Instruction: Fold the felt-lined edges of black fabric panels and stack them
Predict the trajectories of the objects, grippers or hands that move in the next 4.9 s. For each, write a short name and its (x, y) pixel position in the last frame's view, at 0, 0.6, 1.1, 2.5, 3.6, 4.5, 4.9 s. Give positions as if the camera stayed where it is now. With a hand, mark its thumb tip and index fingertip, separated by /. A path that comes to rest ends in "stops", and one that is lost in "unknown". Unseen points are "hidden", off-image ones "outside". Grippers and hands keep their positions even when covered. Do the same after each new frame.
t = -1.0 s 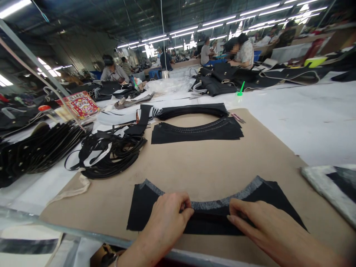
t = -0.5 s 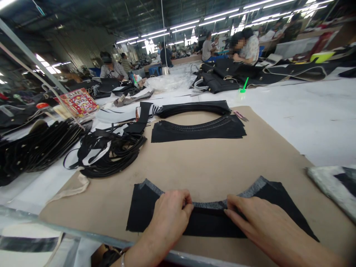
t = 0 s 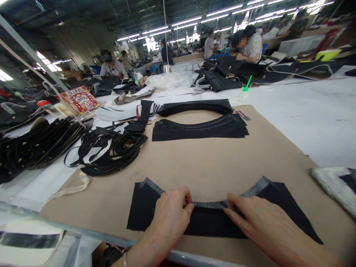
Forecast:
narrow curved black strip: (209, 211) (208, 210) (209, 210) (211, 215) (209, 213) (200, 214) (205, 214)
right hand: (229, 206)/(235, 217) (228, 206)/(234, 216) (230, 205)/(237, 217) (237, 211)/(246, 226) (243, 209)/(243, 219) (217, 211)/(218, 218) (223, 210)/(225, 216)

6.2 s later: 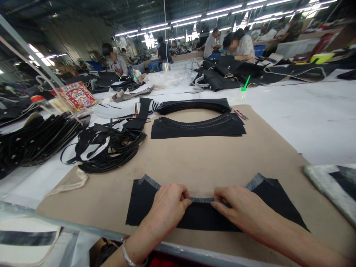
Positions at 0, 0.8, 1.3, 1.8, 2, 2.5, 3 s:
left hand: (188, 202)/(190, 206) (190, 201)/(189, 204) (190, 201)/(188, 205) (190, 201)/(189, 204) (189, 201)/(188, 203) (191, 200)/(199, 192) (209, 216)/(221, 207)
right hand: (217, 201)/(222, 211) (218, 201)/(222, 211) (218, 199)/(222, 210) (218, 200)/(221, 210) (219, 201)/(222, 208) (219, 203)/(221, 195) (250, 197)/(257, 199)

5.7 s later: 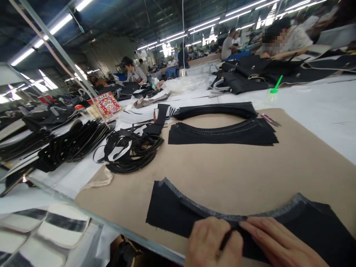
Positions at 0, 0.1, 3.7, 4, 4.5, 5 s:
narrow curved black strip: (234, 224) (228, 222) (224, 221) stops
left hand: (222, 229)/(231, 231) (209, 220)/(216, 216) (172, 192)/(169, 189) (166, 188)/(167, 188) (165, 185)/(165, 187) (161, 182)/(164, 175)

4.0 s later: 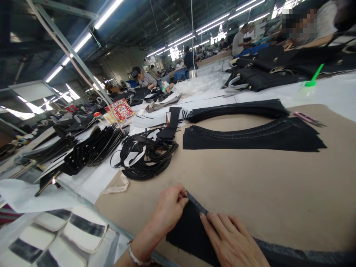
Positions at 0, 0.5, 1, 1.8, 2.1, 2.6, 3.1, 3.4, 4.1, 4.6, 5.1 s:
black fabric panel with curved grey edge: (267, 260) (267, 260) (267, 260) (260, 256) (259, 256) (259, 256) (258, 256) (258, 255) (255, 253) (258, 255) (270, 266)
left hand: (186, 200)/(186, 200) (184, 196)/(184, 199) (179, 192)/(182, 185) (185, 197)/(189, 201) (185, 197)/(190, 199) (179, 208)/(189, 204) (177, 211)/(189, 203) (176, 212)/(189, 202) (173, 213)/(187, 201) (172, 215)/(187, 202) (186, 209)/(198, 206)
right hand: (219, 235)/(202, 216) (212, 233)/(202, 216) (209, 225)/(200, 216) (198, 207)/(194, 206) (200, 210)/(191, 208) (200, 211)/(190, 208) (201, 215)/(186, 204) (203, 216)/(189, 200) (198, 217)/(184, 196) (193, 213)/(179, 189) (205, 218)/(196, 207)

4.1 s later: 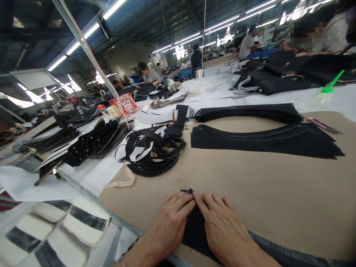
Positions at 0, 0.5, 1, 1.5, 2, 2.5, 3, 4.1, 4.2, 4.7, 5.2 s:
black fabric panel with curved grey edge: (270, 258) (275, 261) outside outside outside outside outside outside outside outside outside
left hand: (186, 211)/(201, 200) (184, 213)/(200, 201) (201, 208)/(212, 206) (205, 213)/(218, 214) (204, 220)/(225, 219) (216, 228)/(235, 226) (222, 244)/(245, 237) (226, 247)/(249, 247) (228, 252)/(252, 246) outside/(264, 254) (239, 256)/(269, 259)
right hand: (210, 217)/(194, 195) (206, 213)/(190, 188) (219, 219)/(209, 207) (229, 225)/(221, 223) (238, 233)/(228, 233) (247, 238)/(235, 241) (263, 248)/(256, 257) (260, 255)/(254, 260) (259, 252)/(251, 257) outside outside

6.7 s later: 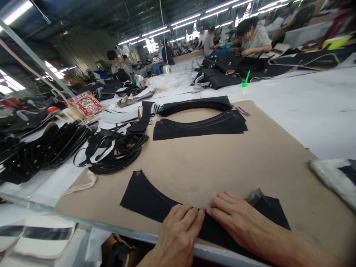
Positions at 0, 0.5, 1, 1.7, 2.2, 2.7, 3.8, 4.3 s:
black fabric panel with curved grey edge: (190, 225) (179, 220) (180, 221) (179, 215) (178, 214) (180, 214) stops
left hand: (194, 228)/(205, 211) (186, 218)/(200, 207) (188, 224)/(203, 208) (203, 224)/(218, 211) (211, 216)/(225, 215) (216, 221)/(227, 214) (230, 216)/(243, 212) (233, 220)/(248, 215)
right hand: (216, 217)/(210, 223) (204, 214)/(201, 216) (220, 216)/(216, 224) (224, 217)/(225, 221) (234, 219)/(232, 216) (242, 216)/(242, 222) (252, 215)/(251, 217) (259, 214)/(253, 218)

